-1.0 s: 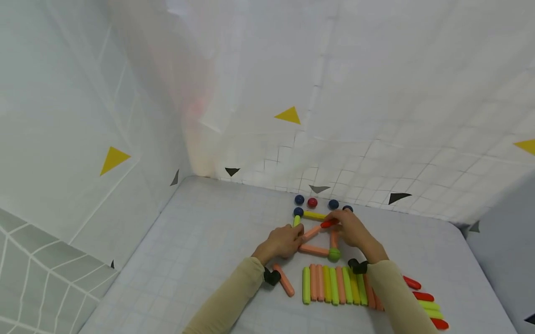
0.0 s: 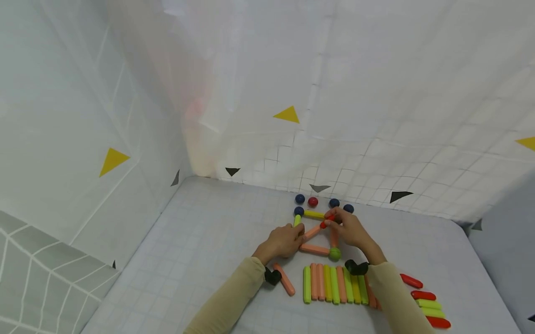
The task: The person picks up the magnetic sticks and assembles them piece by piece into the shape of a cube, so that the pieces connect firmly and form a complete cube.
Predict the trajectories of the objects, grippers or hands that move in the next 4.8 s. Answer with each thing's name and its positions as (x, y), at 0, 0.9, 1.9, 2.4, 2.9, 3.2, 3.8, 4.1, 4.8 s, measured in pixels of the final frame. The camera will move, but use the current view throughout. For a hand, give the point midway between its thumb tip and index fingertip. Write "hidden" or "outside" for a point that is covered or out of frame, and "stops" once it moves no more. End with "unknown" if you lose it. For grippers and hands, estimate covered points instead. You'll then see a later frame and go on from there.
long lime green magnetic stick: (308, 285) (308, 285) (308, 285) (308, 285) (301, 277) (305, 269) (296, 230) stops
left hand: (310, 239) (310, 239) (310, 240) (305, 241) stops
right hand: (332, 221) (329, 225) (325, 229) (334, 246) (308, 288) (312, 277) (302, 232) (307, 233) (319, 196)

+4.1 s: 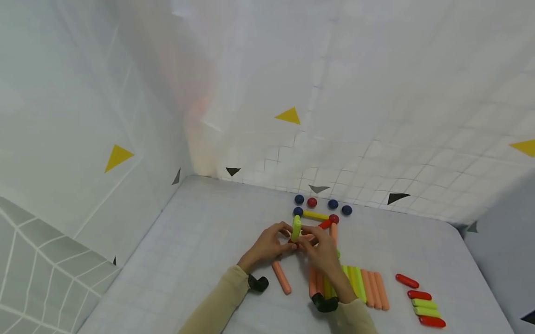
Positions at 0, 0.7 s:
right hand: (306, 232) (318, 196)

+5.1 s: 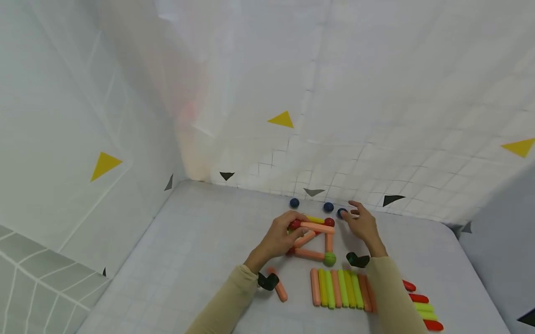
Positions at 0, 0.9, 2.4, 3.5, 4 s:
blue magnetic ball: (342, 213) (339, 230) stops
long pink magnetic stick: (315, 288) (315, 288) (334, 245) stops
short red magnetic stick: (409, 286) (409, 286) (409, 286) hidden (355, 253)
left hand: (314, 227) (313, 226) (312, 225) (311, 226) (304, 217)
right hand: (352, 209) (343, 229) (339, 245) unknown

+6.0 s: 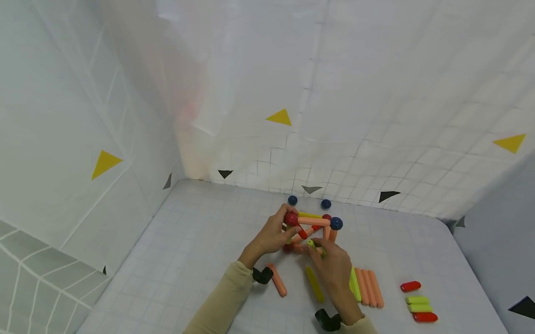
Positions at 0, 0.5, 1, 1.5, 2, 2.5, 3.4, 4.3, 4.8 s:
long lime green magnetic stick: (315, 247) (314, 243) (314, 242) (309, 249) (301, 261) (299, 259) (310, 250) stops
right hand: (314, 245) (311, 238) (312, 237) (310, 250) (301, 263) (299, 264) (320, 256) (316, 250) (311, 245)

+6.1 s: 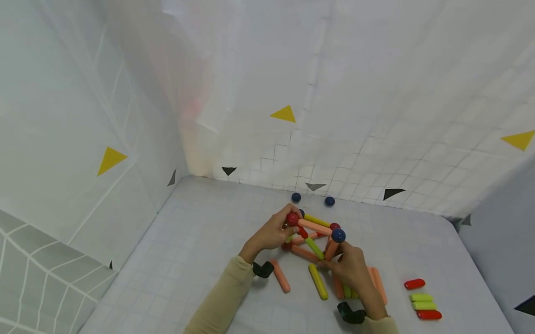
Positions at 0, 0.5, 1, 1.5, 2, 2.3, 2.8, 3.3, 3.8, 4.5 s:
magnetic stick and ball frame: (313, 238) (312, 237) (313, 226) (307, 225) (308, 227) stops
short red magnetic stick: hidden hidden (335, 234) (318, 238) (316, 241) stops
long lime green magnetic stick: (288, 238) (289, 232) (293, 209) (290, 201) hidden hidden hidden hidden hidden hidden
red magnetic ball: (293, 219) (291, 218) (298, 196) (295, 189) (295, 190) (293, 189) stops
long pink magnetic stick: (315, 227) (315, 226) (312, 212) (298, 204) (295, 203) (291, 202) stops
blue magnetic ball: (339, 236) (338, 235) (325, 230) (300, 224) (296, 225) (291, 224) (290, 223) (287, 222) stops
long pink magnetic stick: (331, 250) (331, 250) (318, 244) (295, 237) hidden hidden hidden (286, 240) (285, 240) hidden
short red magnetic stick: (303, 232) (301, 230) (301, 211) (293, 205) hidden hidden hidden hidden hidden hidden
long lime green magnetic stick: (315, 249) (315, 248) (307, 234) (291, 224) hidden hidden hidden hidden hidden hidden
long yellow magnetic stick: (318, 282) (318, 282) (318, 282) (318, 281) (318, 281) (318, 280) (317, 262) (317, 225) (307, 224) (309, 225)
left hand: (306, 223) (290, 242) (290, 222) (299, 227) (306, 228) stops
right hand: (328, 256) (327, 262) (317, 254) (302, 249) (298, 253) (315, 270) (322, 251) (332, 223) (322, 220) (306, 196)

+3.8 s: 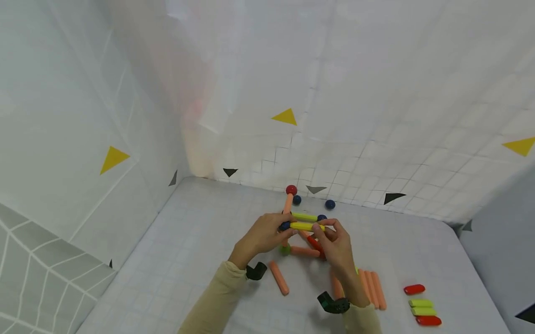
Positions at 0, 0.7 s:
right hand: (322, 223) (306, 198)

